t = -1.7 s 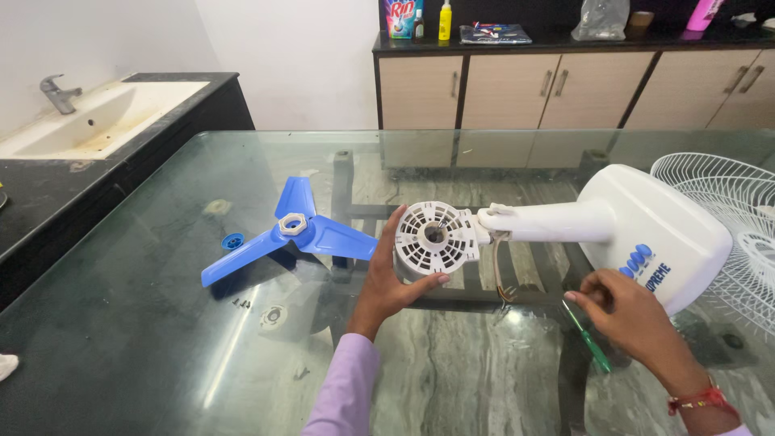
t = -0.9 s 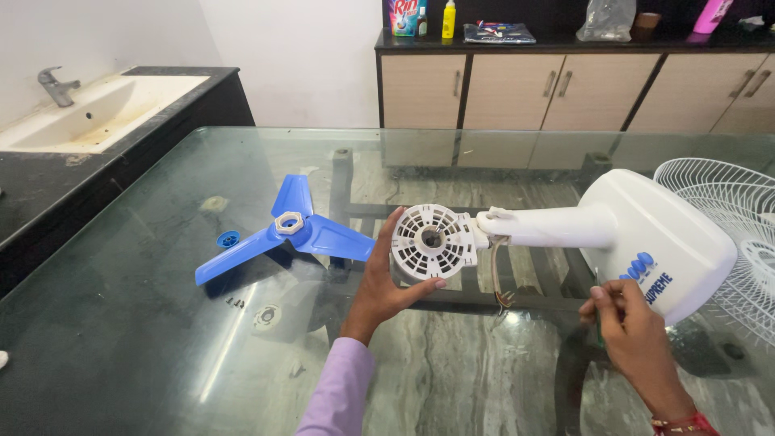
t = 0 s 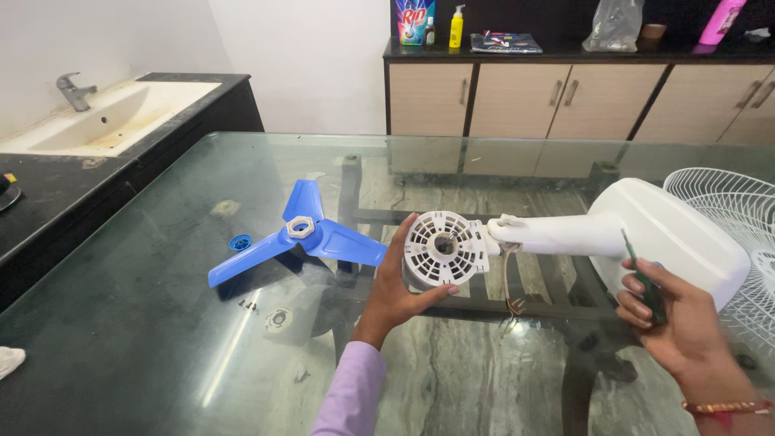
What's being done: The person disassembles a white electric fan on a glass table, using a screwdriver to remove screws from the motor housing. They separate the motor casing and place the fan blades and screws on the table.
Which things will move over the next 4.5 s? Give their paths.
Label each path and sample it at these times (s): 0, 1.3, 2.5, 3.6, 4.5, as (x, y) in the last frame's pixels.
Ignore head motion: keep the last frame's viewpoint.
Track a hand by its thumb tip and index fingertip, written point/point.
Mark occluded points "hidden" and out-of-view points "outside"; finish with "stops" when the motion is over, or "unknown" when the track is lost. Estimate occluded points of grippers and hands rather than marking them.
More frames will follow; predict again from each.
green-handled screwdriver: (643, 282) (544, 220) (455, 251) (449, 249) (440, 251)
white fan body with motor housing and base: (572, 235) (577, 217) (560, 220) (561, 219) (570, 195)
right hand: (647, 261)/(626, 266) (538, 222)/(540, 209) (469, 265)/(465, 244) (452, 256)/(458, 247) (452, 256)/(464, 251)

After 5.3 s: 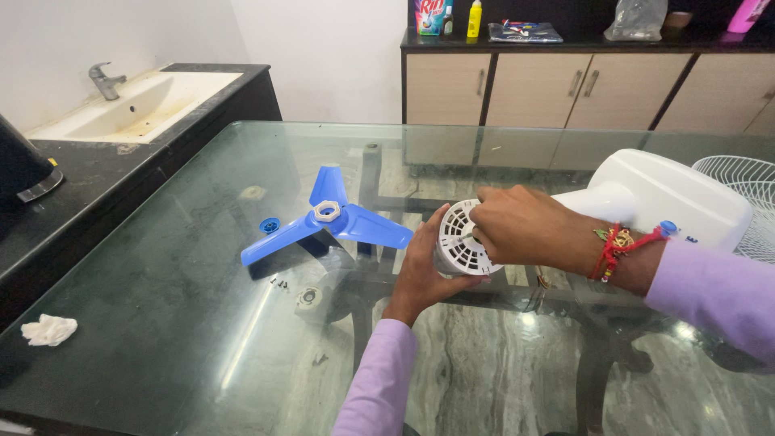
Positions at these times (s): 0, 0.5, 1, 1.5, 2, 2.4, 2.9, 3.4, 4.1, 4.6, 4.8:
green-handled screwdriver: (470, 234) (469, 238) (473, 234) (478, 230) (482, 224) (484, 226) (471, 231) (488, 220) (515, 202) (504, 206) (498, 206)
white fan body with motor housing and base: (589, 203) (588, 205) (604, 184) (598, 190) (596, 194) (608, 193) (616, 190) (601, 201) (615, 196) (607, 196) (609, 190)
right hand: (479, 238)/(495, 230) (479, 241)/(500, 237) (496, 236)/(495, 229) (486, 236)/(496, 230) (484, 231)/(497, 232) (487, 233)/(496, 230) (495, 237)/(496, 232) (481, 237)/(475, 233) (493, 211)/(498, 203) (491, 219)/(493, 211) (491, 219)/(482, 207)

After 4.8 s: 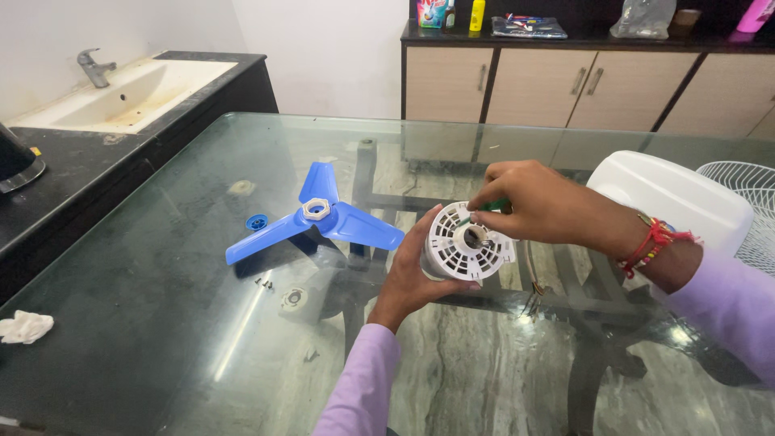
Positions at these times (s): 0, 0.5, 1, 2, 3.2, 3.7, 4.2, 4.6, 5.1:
green-handled screwdriver: (487, 208) (478, 218) (476, 222) (461, 223) hidden (468, 223) (457, 229) stops
white fan body with motor housing and base: (601, 194) (592, 201) (591, 202) (587, 198) (585, 202) (594, 197) (586, 205) (590, 197) (585, 205)
right hand: (479, 222)/(470, 208) (472, 233)/(460, 219) (471, 236)/(463, 224) (461, 216)/(479, 219) (455, 220)/(476, 225) (471, 239)/(479, 223) (463, 228)/(486, 228) (466, 239)/(466, 226) (458, 219)/(492, 224)

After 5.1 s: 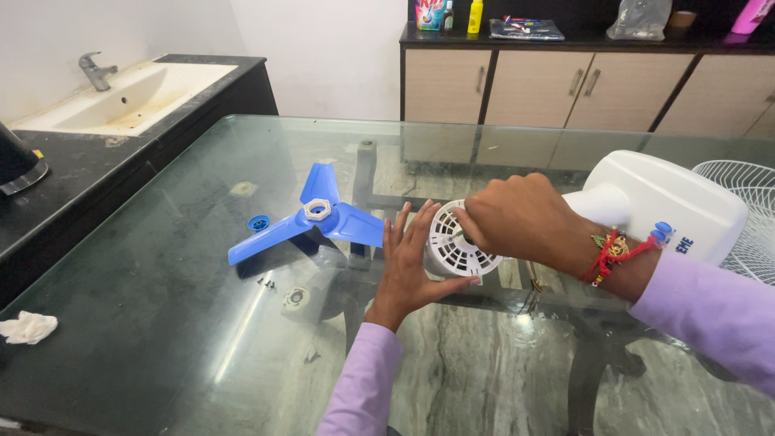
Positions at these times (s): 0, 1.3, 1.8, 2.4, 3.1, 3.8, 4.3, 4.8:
green-handled screwdriver: (461, 231) (463, 229) (460, 234) (471, 222) (462, 229) (465, 228) (511, 189) (601, 257)
white fan body with motor housing and base: (586, 206) (589, 203) (587, 206) (592, 201) (588, 205) (588, 204) (533, 219) (577, 212)
right hand: (460, 219)/(495, 224) (469, 247)/(458, 226) (462, 217)/(490, 225) (474, 238)/(468, 212) (461, 222)/(496, 225) (485, 238)/(459, 215) (509, 204)/(510, 180) (585, 257)/(594, 247)

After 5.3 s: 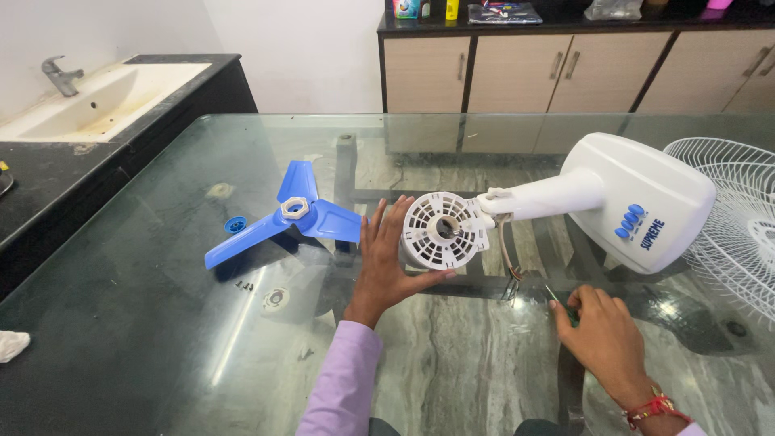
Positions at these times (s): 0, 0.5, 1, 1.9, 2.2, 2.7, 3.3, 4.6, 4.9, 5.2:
left hand: (450, 277)/(408, 200) (451, 277)/(408, 200) (452, 277)/(410, 200) (452, 278)/(410, 203) (447, 285)/(411, 205) (443, 266)/(414, 207) (419, 239)/(419, 226) (425, 233)/(419, 225) stops
right hand: (555, 308)/(575, 310) (558, 305)/(577, 307) (589, 267)/(613, 272) (454, 281)/(463, 198) (452, 287)/(469, 199) (449, 281)/(469, 197) (442, 277)/(463, 193) stops

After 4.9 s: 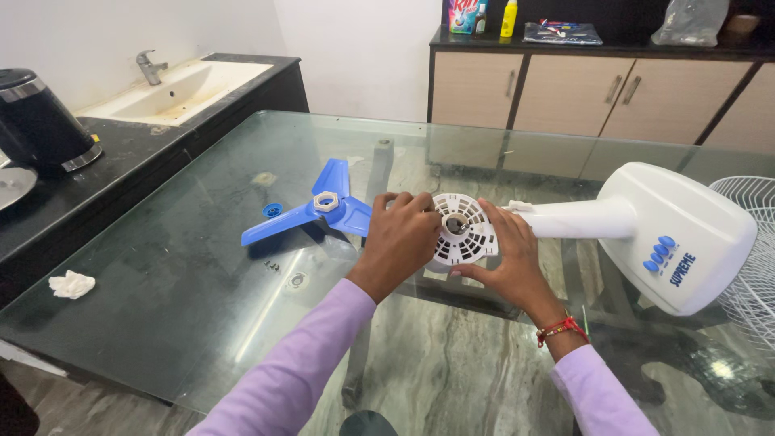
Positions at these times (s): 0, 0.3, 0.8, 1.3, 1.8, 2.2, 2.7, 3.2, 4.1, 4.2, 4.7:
small dark screw: hidden hidden hidden hidden (387, 221) (375, 226) (375, 233) (318, 254) (256, 264) stops
left hand: (437, 229)/(434, 228) (435, 229)/(431, 226) (429, 232)/(429, 221) (438, 231)/(431, 218) (375, 220)/(386, 223) (367, 227)/(372, 223) (368, 237)/(366, 226) (318, 261)/(314, 252) (253, 267)/(240, 254) stops

